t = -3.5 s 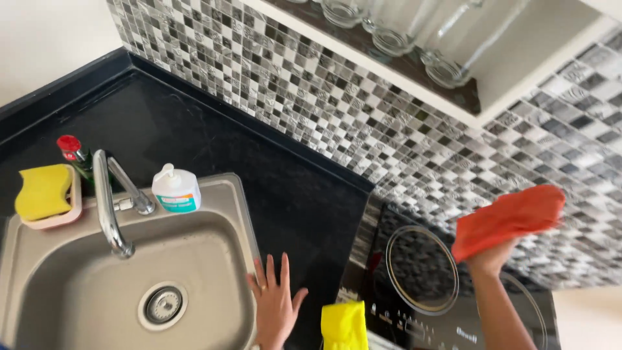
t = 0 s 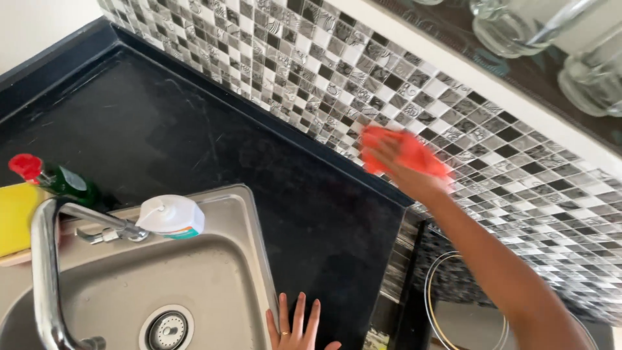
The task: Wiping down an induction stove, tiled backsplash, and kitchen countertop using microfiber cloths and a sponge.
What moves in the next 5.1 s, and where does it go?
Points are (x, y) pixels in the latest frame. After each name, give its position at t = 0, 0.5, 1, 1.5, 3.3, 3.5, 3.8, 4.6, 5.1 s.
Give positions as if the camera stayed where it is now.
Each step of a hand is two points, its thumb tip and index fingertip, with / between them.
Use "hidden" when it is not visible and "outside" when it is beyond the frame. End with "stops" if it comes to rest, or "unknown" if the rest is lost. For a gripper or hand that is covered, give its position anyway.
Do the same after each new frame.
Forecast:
orange microfiber cloth: (404, 156) (569, 184) (569, 180) outside (305, 8) (408, 65) (515, 147) (361, 149) (477, 158)
left hand: (345, 338)/(317, 298) (341, 339)/(313, 298) (330, 335)/(310, 297) (340, 333)/(316, 297) (326, 310)/(319, 297) (326, 314)/(318, 297) (316, 315)/(317, 299) (313, 314)/(316, 298) (346, 339)/(315, 299)
right hand: (411, 162)/(376, 140) (541, 166)/(537, 160) (517, 178)/(541, 157) outside (283, 30)/outside (377, 84)/(385, 35) (472, 161)/(498, 127) (363, 160)/(328, 146) (457, 171)/(448, 158)

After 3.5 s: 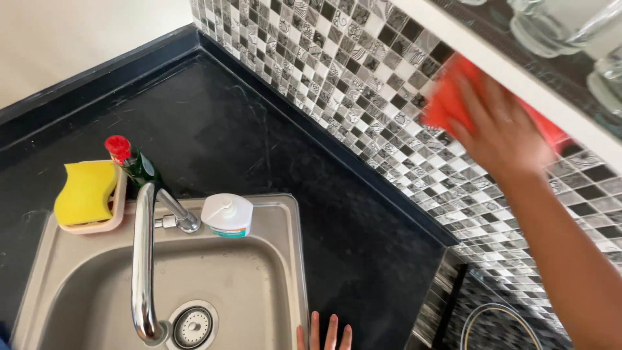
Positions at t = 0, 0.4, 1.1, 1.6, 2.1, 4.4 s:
orange microfiber cloth: (486, 107) (587, 205) (413, 180) (538, 209) hidden (416, 257)
left hand: (354, 342)/(349, 322) (345, 341)/(350, 325) (342, 339)/(347, 323) outside/(347, 324) outside/(348, 321) outside/(349, 324)
right hand: (450, 120)/(465, 75) (535, 212)/(568, 181) (413, 191)/(381, 172) (512, 219)/(504, 204) unknown

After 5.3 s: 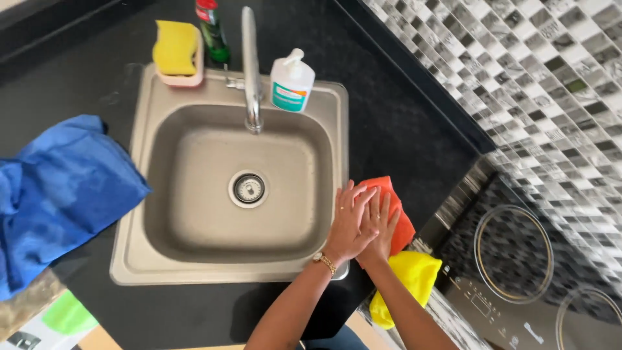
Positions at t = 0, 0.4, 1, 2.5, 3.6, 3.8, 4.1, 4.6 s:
orange microfiber cloth: (385, 212) (376, 206) (382, 193) (425, 50) outside outside (373, 45) (374, 193)
left hand: (382, 229)/(376, 187) (282, 188)/(284, 179) (141, 63)/(125, 47) (148, 65)/(129, 49) (149, 64)/(131, 46) (146, 64)/(126, 47) (145, 63)/(126, 46) (148, 59)/(129, 46)
right hand: (353, 218)/(362, 192) (350, 207)/(362, 183) (370, 182)/(383, 167) (401, 68)/(392, 38) outside outside (354, 50)/(351, 29) (350, 192)/(357, 169)

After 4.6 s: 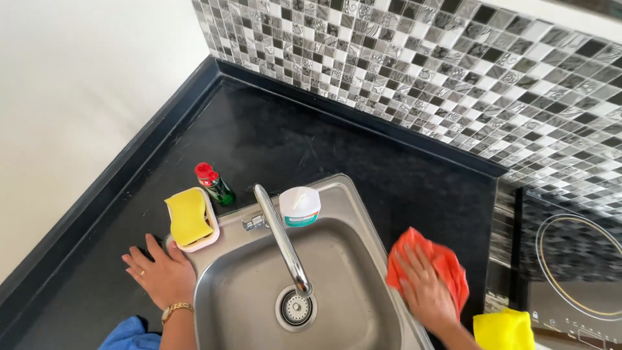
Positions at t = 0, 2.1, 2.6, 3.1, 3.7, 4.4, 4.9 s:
orange microfiber cloth: (428, 272) outside (305, 103) (279, 101) (355, 133) (423, 190) (447, 245)
right hand: (404, 280)/(398, 254) outside (286, 111)/(279, 99) (262, 110)/(251, 101) (337, 147)/(326, 132) (399, 203)/(396, 184) (424, 244)/(421, 223)

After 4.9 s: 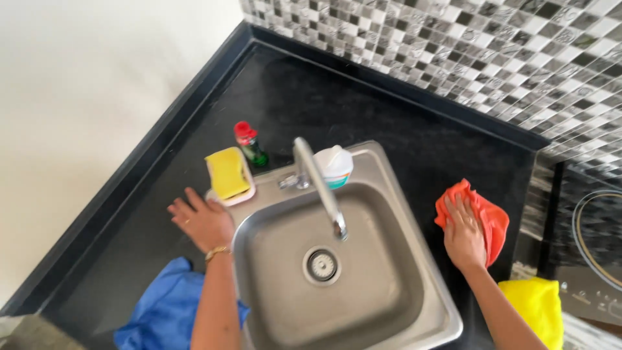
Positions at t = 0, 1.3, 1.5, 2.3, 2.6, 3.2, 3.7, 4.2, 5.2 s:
orange microfiber cloth: (472, 221) (553, 27) outside (477, 13) (507, 18) outside outside (272, 12) (291, 93)
right hand: (449, 218)/(448, 198) (522, 55)/outside (409, 14)/outside unknown

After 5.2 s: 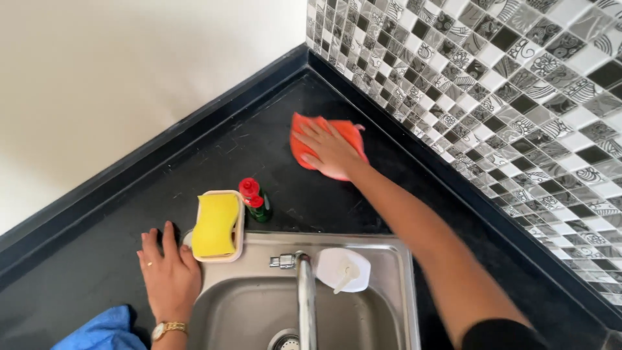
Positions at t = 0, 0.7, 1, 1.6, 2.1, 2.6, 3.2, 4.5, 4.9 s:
orange microfiber cloth: (328, 145) (525, 276) (537, 341) outside (553, 317) outside outside outside outside
left hand: (183, 249)/(167, 226) (177, 248)/(161, 225) (176, 246)/(164, 224) (178, 247)/(166, 224) (182, 243)/(162, 226) (182, 239)/(165, 223) (188, 239)/(168, 223) (183, 238)/(167, 221) (143, 256)/(125, 237)
right hand: (305, 156)/(298, 133) (497, 273)/(496, 246) (497, 321)/(525, 300) outside (530, 290)/(552, 285) (465, 346)/(482, 321) outside outside outside

